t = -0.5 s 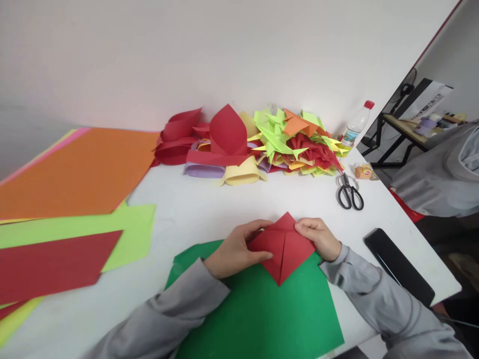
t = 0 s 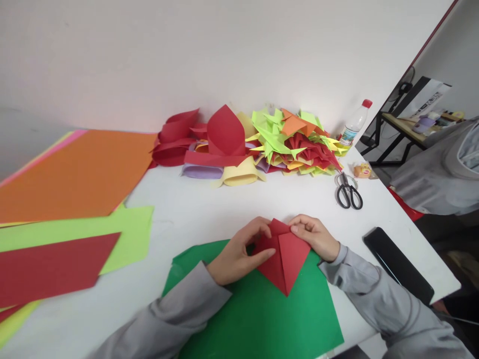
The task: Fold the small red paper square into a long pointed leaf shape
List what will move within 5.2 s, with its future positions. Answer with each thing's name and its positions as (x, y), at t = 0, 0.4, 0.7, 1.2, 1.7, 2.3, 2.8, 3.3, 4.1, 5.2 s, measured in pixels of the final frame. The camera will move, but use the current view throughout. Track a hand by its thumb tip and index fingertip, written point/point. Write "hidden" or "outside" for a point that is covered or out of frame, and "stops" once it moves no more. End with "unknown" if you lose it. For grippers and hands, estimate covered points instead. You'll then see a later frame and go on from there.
folded red paper square: (284, 254) (284, 251) (281, 249) (282, 240) (282, 252) (279, 251) (286, 233) (281, 230) (278, 234) (276, 215)
left hand: (275, 247)/(271, 242) (273, 246)/(270, 244) (273, 252)/(280, 228) (272, 250)/(279, 215) (277, 245)/(283, 234) (271, 237)/(270, 228) (271, 243)/(273, 216) (268, 232)/(268, 222) (271, 259)/(275, 238) (260, 233)/(265, 228)
right hand: (291, 227)/(289, 232) (292, 224)/(290, 229) (279, 249)/(287, 219) (303, 233)/(297, 216) (285, 235)/(288, 237) (289, 230)/(285, 228) (299, 216)/(295, 208) (294, 224)/(293, 218) (288, 252)/(284, 234) (302, 221)/(300, 201)

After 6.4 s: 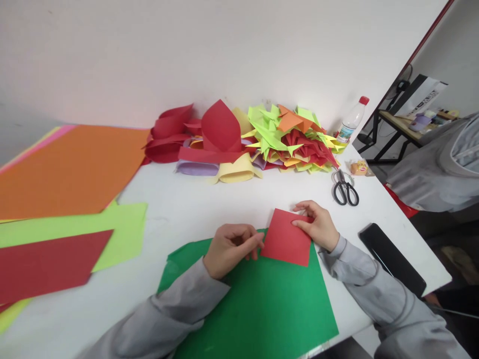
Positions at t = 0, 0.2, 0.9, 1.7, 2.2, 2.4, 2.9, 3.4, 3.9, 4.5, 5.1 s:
folded red paper square: (288, 238) (284, 247) (277, 251) (276, 242) (279, 244) (278, 249) (281, 245) (281, 237) (279, 241) stops
left hand: (263, 234)/(246, 255) (269, 246)/(260, 252) (271, 290)/(273, 238) (268, 262)/(270, 240) (266, 251)/(272, 240) (260, 243)/(272, 238) (261, 240)/(269, 236) (264, 242)/(271, 237) (250, 239)/(274, 226) (252, 239)/(275, 230) (257, 237)/(276, 230)
right hand: (292, 223)/(295, 209) (286, 233)/(284, 219) (286, 276)/(282, 243) (287, 253)/(283, 239) (297, 240)/(284, 232) (294, 257)/(281, 232) (300, 230)/(292, 220) (286, 261)/(274, 254) (274, 269)/(269, 249) (272, 269)/(271, 240) (269, 278)/(267, 241)

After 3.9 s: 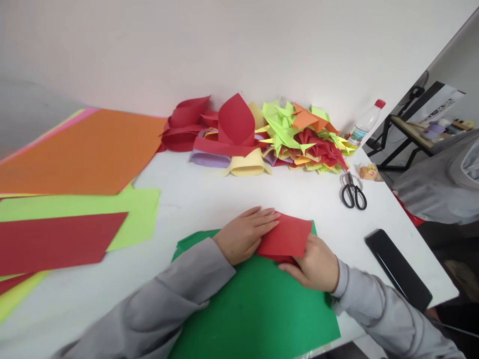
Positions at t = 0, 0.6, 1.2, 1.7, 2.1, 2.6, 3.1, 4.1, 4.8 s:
left hand: (257, 234)/(281, 223) (258, 234)/(281, 228) (264, 233)/(283, 227) (264, 234)/(283, 227) (264, 238)/(281, 227) (266, 238)/(283, 214) (278, 239)/(287, 210) (272, 225)/(280, 204) (268, 229)/(276, 226)
right hand: (280, 265)/(275, 246) (277, 266)/(278, 236) (274, 274)/(273, 237) (272, 275)/(279, 229) (271, 276)/(281, 227) (273, 275)/(280, 224) (274, 277)/(284, 220) (270, 285)/(275, 235) (274, 276)/(276, 226)

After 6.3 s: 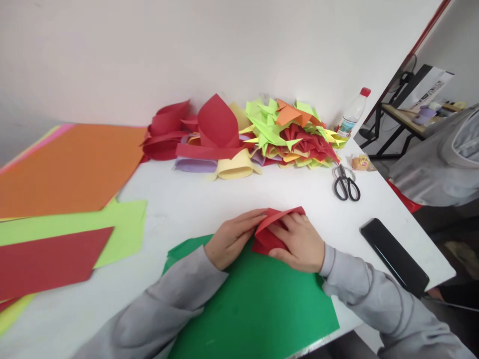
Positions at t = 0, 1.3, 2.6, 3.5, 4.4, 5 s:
folded red paper square: (275, 230) (277, 230) (280, 232) (281, 233) (260, 228) (260, 231)
left hand: (254, 229)/(270, 216) (262, 226)/(277, 215) (271, 232)/(273, 214) (271, 232)/(275, 214) (250, 211)/(259, 209) (239, 226)/(242, 224)
right hand: (265, 256)/(264, 223) (268, 255)/(268, 227) (280, 226)/(274, 233) (278, 226)/(268, 231) (242, 269)/(252, 233) (242, 272)/(247, 232)

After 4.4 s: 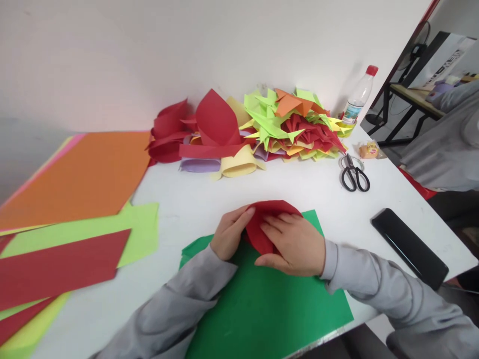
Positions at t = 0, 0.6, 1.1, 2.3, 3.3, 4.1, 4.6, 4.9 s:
folded red paper square: (267, 223) (267, 226) (269, 226) (277, 230) (273, 225) (274, 225) (274, 232) (277, 233)
left hand: (256, 207)/(265, 205) (246, 222)/(250, 220) (248, 226)/(252, 222) (264, 246)/(266, 225) (272, 246)/(267, 221) (270, 238)/(269, 214) (262, 219)/(270, 209) (267, 225)/(269, 218)
right hand: (252, 264)/(260, 229) (253, 267)/(255, 228) (251, 271)/(255, 229) (272, 241)/(263, 224) (267, 233)/(265, 215) (269, 231)/(266, 213) (272, 227)/(270, 217) (278, 226)/(274, 221)

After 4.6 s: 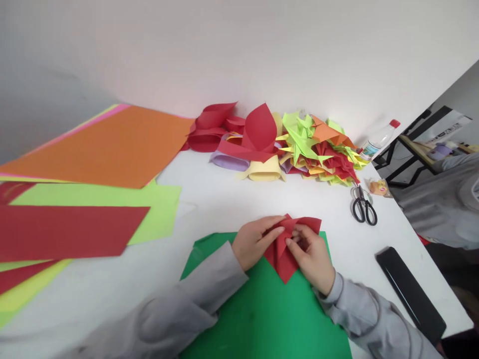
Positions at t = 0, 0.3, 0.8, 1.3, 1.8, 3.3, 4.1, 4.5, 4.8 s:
folded red paper square: (288, 245) (289, 247) (291, 248) (292, 251) stops
left hand: (281, 230)/(287, 221) (282, 237)/(282, 230) (284, 236)/(289, 229) (286, 240)/(293, 230) (285, 239)/(293, 232) (287, 239)/(296, 235) (298, 239)/(305, 228) stops
right hand: (288, 240)/(286, 229) (293, 240)/(289, 235) (289, 235)/(286, 239) (289, 239)/(281, 242) (294, 239)/(285, 240) (293, 240)/(286, 239) (293, 238)/(288, 252) (293, 238)/(291, 255) (294, 237)/(293, 255)

